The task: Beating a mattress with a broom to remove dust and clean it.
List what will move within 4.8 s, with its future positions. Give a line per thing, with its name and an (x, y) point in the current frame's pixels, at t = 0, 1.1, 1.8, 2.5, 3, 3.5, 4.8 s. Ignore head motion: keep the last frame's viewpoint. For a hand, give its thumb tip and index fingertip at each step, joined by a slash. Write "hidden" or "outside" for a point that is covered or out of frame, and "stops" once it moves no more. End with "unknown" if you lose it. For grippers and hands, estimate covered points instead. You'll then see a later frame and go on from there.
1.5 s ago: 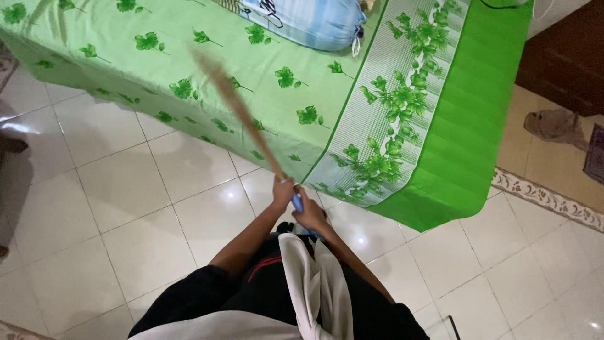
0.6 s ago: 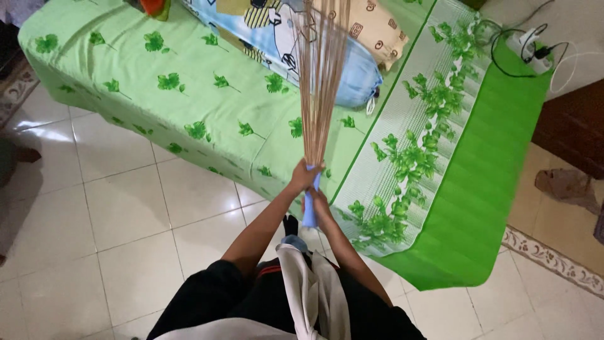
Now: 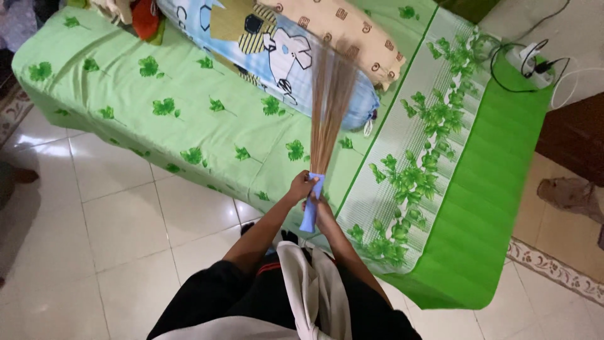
stick broom with blue handle: (325, 127) (339, 94) (338, 97) (302, 99) (289, 89) (310, 89) (278, 131)
left hand: (320, 177)/(314, 177) (309, 147)/(305, 140) (304, 150)/(300, 142) (289, 141)/(283, 137) (279, 139)/(275, 132) (291, 147)/(289, 141) (277, 189)/(274, 182)
right hand: (313, 190)/(307, 193) (290, 157)/(290, 159) (284, 161)/(284, 161) (273, 153)/(274, 157) (266, 154)/(267, 156) (280, 160)/(281, 163) (268, 206)/(270, 204)

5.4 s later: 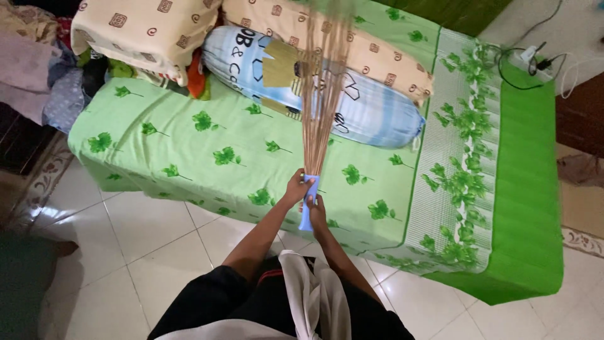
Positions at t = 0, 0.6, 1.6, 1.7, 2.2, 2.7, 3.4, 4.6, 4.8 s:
stick broom with blue handle: (318, 118) (302, 116) (319, 113) (325, 105) (339, 92) (326, 81) (290, 67) (260, 67) (254, 86)
left hand: (314, 179)/(308, 169) (293, 171)/(290, 162) (317, 158)/(310, 155) (323, 151)/(316, 145) (331, 146)/(326, 138) (316, 136)/(311, 128) (285, 116)/(280, 108) (265, 124)/(264, 118) (264, 137)/(262, 131)
right hand: (310, 194)/(307, 194) (286, 187)/(285, 191) (308, 173)/(307, 174) (312, 170)/(310, 168) (317, 163)/(317, 162) (303, 152)/(301, 153) (271, 133)/(268, 138) (255, 140)/(255, 147) (254, 147)/(254, 155)

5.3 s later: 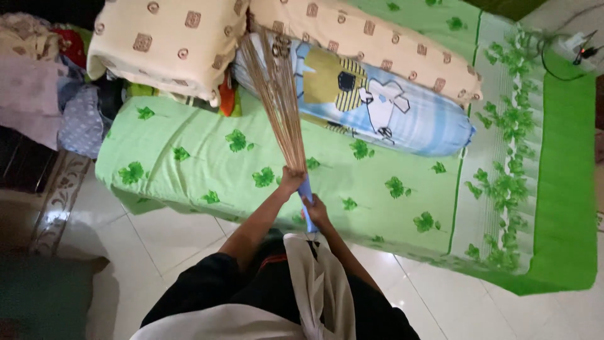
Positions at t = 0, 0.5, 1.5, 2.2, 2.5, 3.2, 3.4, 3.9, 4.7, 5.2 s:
stick broom with blue handle: (287, 130) (257, 190) (183, 229) (189, 103) (193, 93) (204, 59) (211, 78) (210, 63) (201, 27) outside
left hand: (308, 171)/(295, 163) (302, 206)/(300, 214) (245, 233)/(245, 237) (226, 149)/(205, 145) (228, 145)/(207, 137) (234, 119)/(215, 111) (242, 121)/(222, 118) (240, 110)/(229, 109) (226, 77)/(217, 76) (209, 51)/(202, 49)
right hand: (302, 194)/(304, 201) (311, 257)/(309, 239) (267, 273)/(262, 256) (220, 180)/(221, 191) (227, 171)/(225, 188) (237, 142)/(232, 160) (241, 137)/(238, 158) (239, 124)/(234, 143) (222, 91)/(214, 113) (205, 58)/(195, 80)

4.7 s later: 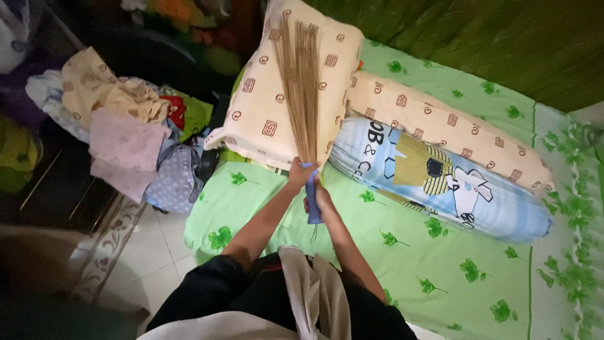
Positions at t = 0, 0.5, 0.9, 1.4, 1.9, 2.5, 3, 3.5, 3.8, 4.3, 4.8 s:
stick broom with blue handle: (304, 118) (298, 92) (303, 95) (330, 94) (319, 121) (316, 132) (298, 170) (299, 186) (309, 197) (315, 202) (289, 222)
left hand: (320, 160)/(308, 158) (311, 140)/(302, 136) (315, 144)/(307, 140) (326, 152)/(320, 144) (322, 169)/(314, 161) (323, 185)/(315, 180) (323, 210)/(305, 205) (328, 227)/(308, 219) (332, 245)/(313, 235) (333, 274)/(313, 255) (322, 279)/(302, 265)
right hand: (319, 174)/(307, 194) (310, 147)/(296, 164) (315, 151)/(301, 169) (324, 159)/(309, 174) (323, 174)/(307, 191) (324, 196)/(312, 212) (325, 224)/(322, 243) (331, 245)/(325, 260) (331, 264)/(321, 281) (324, 300)/(322, 306) (316, 319)/(325, 311)

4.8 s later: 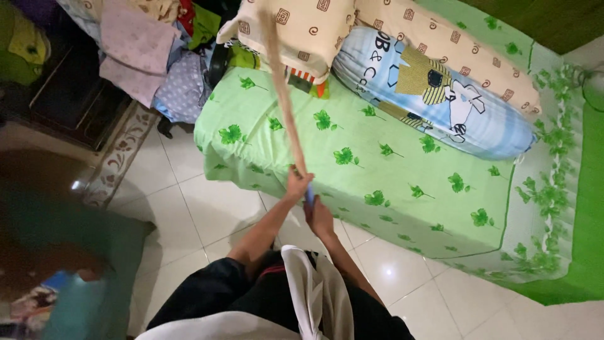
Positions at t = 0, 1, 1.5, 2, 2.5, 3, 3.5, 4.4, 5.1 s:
stick broom with blue handle: (288, 115) (299, 165) (279, 164) (266, 135) (211, 111) (298, 72) (312, 60) (314, 56) (296, 66)
left hand: (314, 171)/(296, 161) (329, 207)/(324, 204) (317, 204)/(311, 202) (300, 176)/(298, 176) (271, 155)/(267, 160) (311, 117)/(292, 110) (323, 119)/(307, 109) (332, 105)/(309, 96) (320, 105)/(298, 102)
right hand: (305, 203)/(314, 199) (335, 246)/(340, 233) (329, 243)/(332, 225) (311, 217)/(314, 200) (275, 197)/(284, 186) (303, 144)/(299, 155) (317, 141)/(306, 155) (335, 126)/(324, 145) (326, 121)/(317, 143)

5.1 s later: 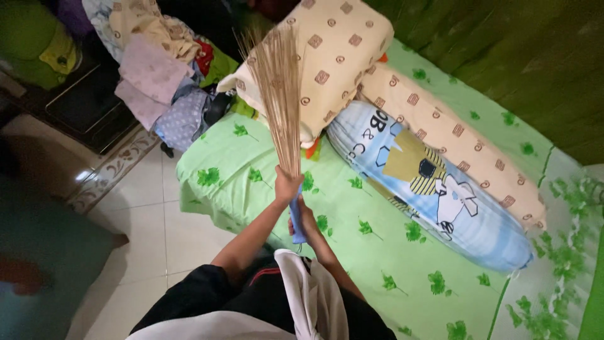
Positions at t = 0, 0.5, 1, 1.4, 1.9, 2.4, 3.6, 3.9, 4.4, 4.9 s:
stick broom with blue handle: (286, 134) (300, 126) (325, 96) (325, 82) (338, 68) (337, 82) (370, 139) (375, 151) (380, 175) (379, 201)
left hand: (303, 174)/(283, 166) (312, 169)/(294, 159) (327, 155)/(312, 137) (329, 135)/(317, 123) (332, 124)/(317, 111) (333, 128)/(323, 109) (342, 186)/(339, 172) (344, 204)/(339, 193) (353, 225)/(351, 215) (357, 249)/(353, 241)
right hand: (303, 193)/(291, 212) (307, 189)/(292, 205) (321, 164)/(303, 178) (324, 142)/(309, 157) (328, 131)/(313, 145) (332, 136)/(315, 150) (339, 190)/(319, 197) (343, 210)/(322, 216) (353, 233)/(336, 238) (355, 256)/(336, 263)

